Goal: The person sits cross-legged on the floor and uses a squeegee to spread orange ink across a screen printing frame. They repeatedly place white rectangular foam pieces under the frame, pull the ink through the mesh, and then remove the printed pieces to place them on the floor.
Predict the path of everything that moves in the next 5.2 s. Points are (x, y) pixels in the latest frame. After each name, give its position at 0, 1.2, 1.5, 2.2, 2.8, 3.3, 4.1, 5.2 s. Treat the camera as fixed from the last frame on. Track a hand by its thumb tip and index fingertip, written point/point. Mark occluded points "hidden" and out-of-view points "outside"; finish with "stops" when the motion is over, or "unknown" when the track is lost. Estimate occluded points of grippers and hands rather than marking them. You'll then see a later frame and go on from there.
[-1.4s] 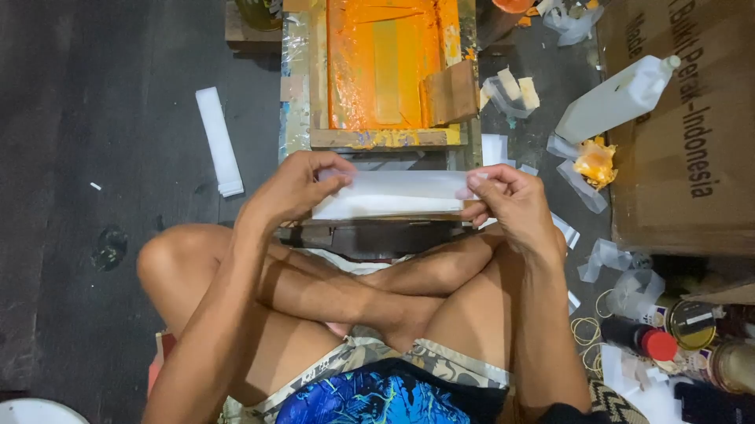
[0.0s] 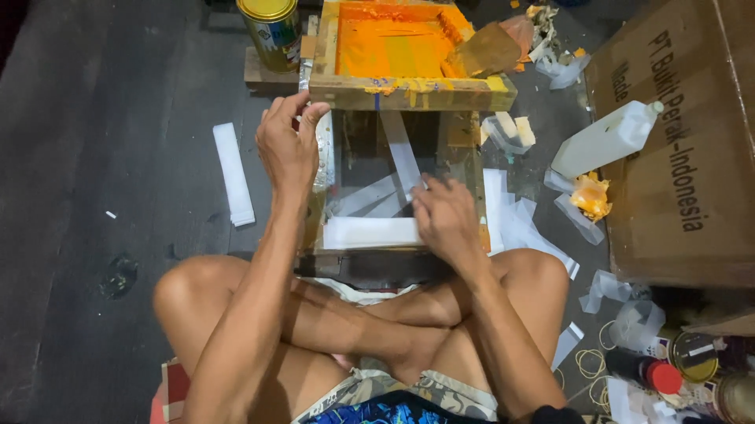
wooden screen printing frame with orange ink: (401, 49) (405, 43) (402, 47) (395, 94) stops
wooden squeegee: (484, 53) (484, 53) (484, 53) (484, 53) (452, 124) (393, 55) (408, 136) (401, 140)
left hand: (324, 100)/(312, 94) (322, 90)/(313, 84) (324, 95)/(313, 90) (334, 182)/(325, 170) (357, 112)/(325, 111) (344, 88)/(327, 88) (347, 80)/(328, 73) (372, 148)/(377, 141)
right hand: (413, 202)/(409, 192) (390, 203)/(390, 180) (394, 205)/(391, 180) (421, 209)/(412, 186) (446, 145)/(470, 135) (403, 69)/(396, 53) (422, 150)/(409, 140) (409, 150)/(410, 138)

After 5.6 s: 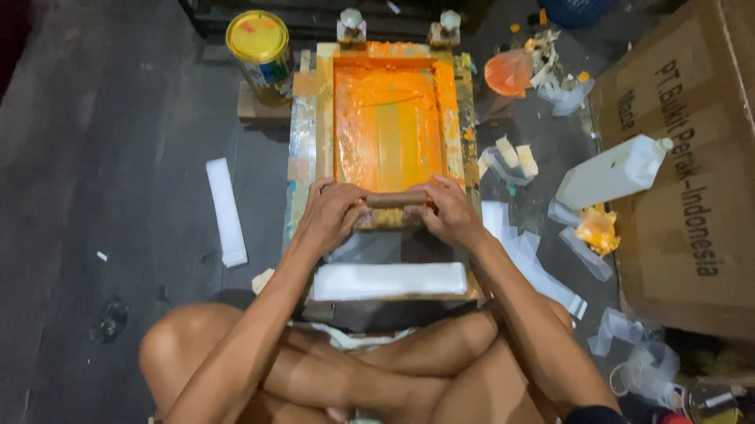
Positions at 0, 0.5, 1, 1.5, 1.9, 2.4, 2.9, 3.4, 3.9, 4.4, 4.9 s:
wooden squeegee: (395, 200) (386, 97) (389, 172) (395, 188) (389, 129) (385, 81) (386, 153) (390, 194) (390, 140) (388, 86) (388, 160)
left hand: (365, 204)/(364, 202) (360, 108)/(364, 103) (362, 172)/(368, 165) (369, 202)/(364, 192) (369, 149)/(361, 144) (366, 95)/(360, 88) (362, 157)/(362, 149) (365, 203)/(366, 193) (368, 158)/(362, 152) (366, 104)/(362, 96) (362, 163)/(363, 156)
right hand: (411, 207)/(408, 198) (398, 105)/(397, 97) (402, 176)/(401, 166) (410, 198)/(412, 170) (406, 142)/(411, 107) (400, 93)/(406, 63) (401, 153)/(400, 145) (411, 201)/(409, 189) (409, 151)/(411, 121) (405, 98)/(409, 70) (404, 162)/(405, 151)

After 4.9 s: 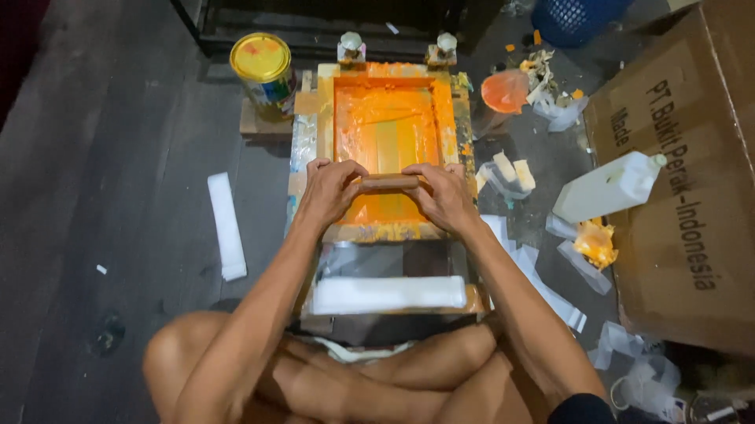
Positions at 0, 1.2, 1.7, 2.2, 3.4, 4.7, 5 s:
wooden squeegee: (389, 184) (386, 116) (389, 165) (393, 215) (386, 150) (385, 133) (385, 135)
left hand: (363, 186)/(364, 180) (365, 131)/(362, 122) (363, 169)/(366, 162) (368, 228)/(366, 219) (359, 160)/(361, 152) (365, 146)/(361, 140) (363, 145)/(362, 139)
right hand: (405, 186)/(406, 176) (405, 123)/(407, 107) (402, 172)/(407, 161) (412, 226)/(413, 210) (402, 160)/(404, 146) (402, 144)/(400, 127) (404, 144)/(403, 133)

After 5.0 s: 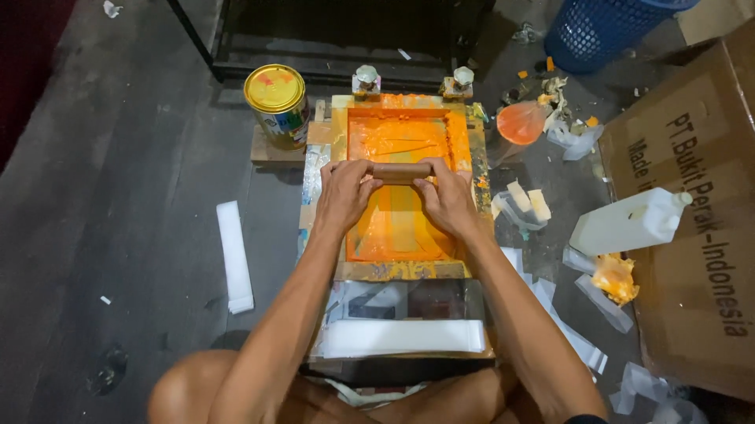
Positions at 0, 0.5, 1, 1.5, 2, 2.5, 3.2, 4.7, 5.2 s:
wooden screen printing frame with orange ink: (401, 188) (401, 188) (401, 188) (401, 188) (401, 188) (401, 188) (401, 188) (405, 161) (404, 166)
wooden squeegee: (400, 173) (407, 247) (404, 216) (402, 160) (404, 217) (404, 246) (464, 226) stops
translucent white strip: hidden hidden hidden hidden hidden hidden hidden (395, 263) (385, 307)
left hand: (377, 183)/(376, 177) (376, 258)/(380, 251) (382, 234)/(376, 223) (376, 169)/(375, 161) (376, 226)/(381, 216) (379, 259)/(379, 250) (363, 296)/(323, 242) (342, 245)/(294, 201) (352, 253)/(299, 202)
right hand: (419, 183)/(419, 171) (424, 262)/(424, 252) (427, 230)/(426, 198) (422, 168)/(423, 143) (420, 228)/(424, 217) (422, 267)/(417, 250) (468, 247)/(488, 253) (397, 311)/(404, 294) (424, 336)/(417, 315)

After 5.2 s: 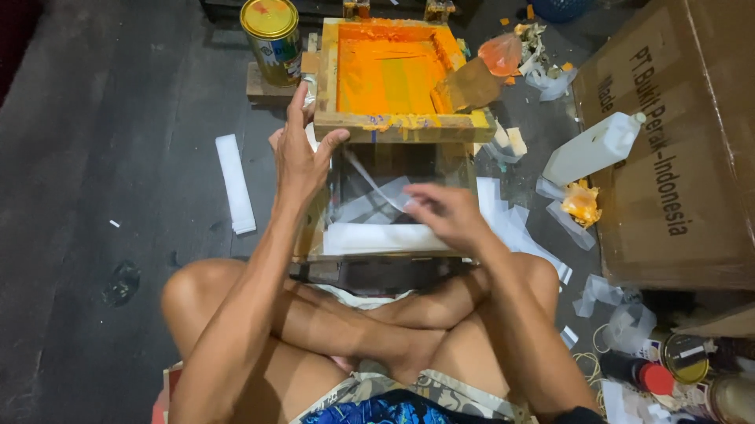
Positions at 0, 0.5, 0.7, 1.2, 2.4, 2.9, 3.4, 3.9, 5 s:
wooden screen printing frame with orange ink: (393, 80) (390, 103) stops
translucent white strip: (377, 185) (417, 185) (412, 178) (303, 152) (223, 180) (225, 179) (230, 177) (223, 176) hidden
left hand: (350, 131)/(304, 82) (349, 188)/(315, 141) (349, 191)/(314, 146) (267, 175)/(250, 146) (214, 195)/(221, 200) (223, 199)/(221, 203) (229, 202)/(229, 207) (221, 187)/(215, 188) (351, 224)/(350, 228)
right hand: (411, 207)/(405, 192) (472, 170)/(467, 155) (458, 164)/(460, 151) (323, 148)/(337, 142) (246, 215)/(245, 212) (250, 208)/(244, 214) (261, 208)/(258, 216) (246, 192)/(243, 190) (385, 235)/(390, 222)

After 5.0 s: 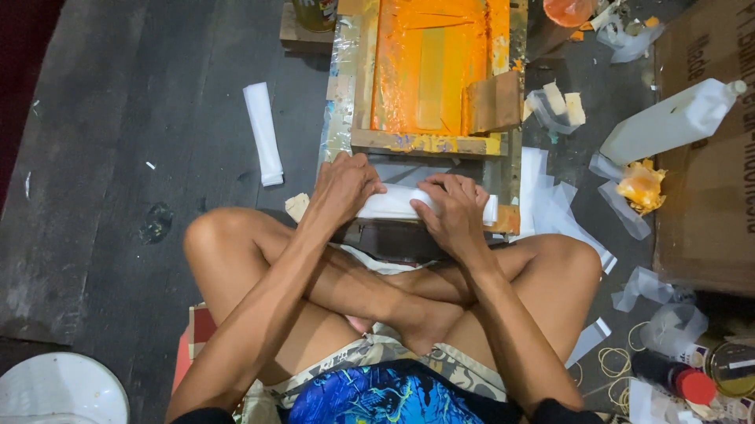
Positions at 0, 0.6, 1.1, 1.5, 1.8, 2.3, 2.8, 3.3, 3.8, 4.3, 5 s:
wooden screen printing frame with orange ink: (434, 65) (434, 65) (434, 65) (434, 65) (436, 52) outside outside outside (443, 7) (438, 31) (432, 59)
translucent white strip: (413, 203) (349, 180) (270, 180) (444, 189) (472, 176) (416, 117) (415, 95) (421, 85) (419, 101) (419, 101) hidden
left hand: (378, 186)/(376, 190) (330, 156)/(337, 145) (261, 145)/(269, 135) (365, 156)/(348, 130) (361, 127)/(347, 113) (356, 37)/(339, 12) (344, 32)/outside (346, 28)/outside (347, 57)/(334, 21) (353, 97)/(346, 72) (361, 146)/(353, 125)
right hand: (413, 201)/(420, 187) (427, 181)/(424, 167) (398, 175)/(386, 165) (531, 191)/(513, 182) (519, 197)/(510, 179) (422, 184)/(419, 172) (422, 169)/(419, 155) (424, 165)/(419, 150) (431, 170)/(423, 157) (432, 181)/(424, 163) (441, 174)/(434, 159)

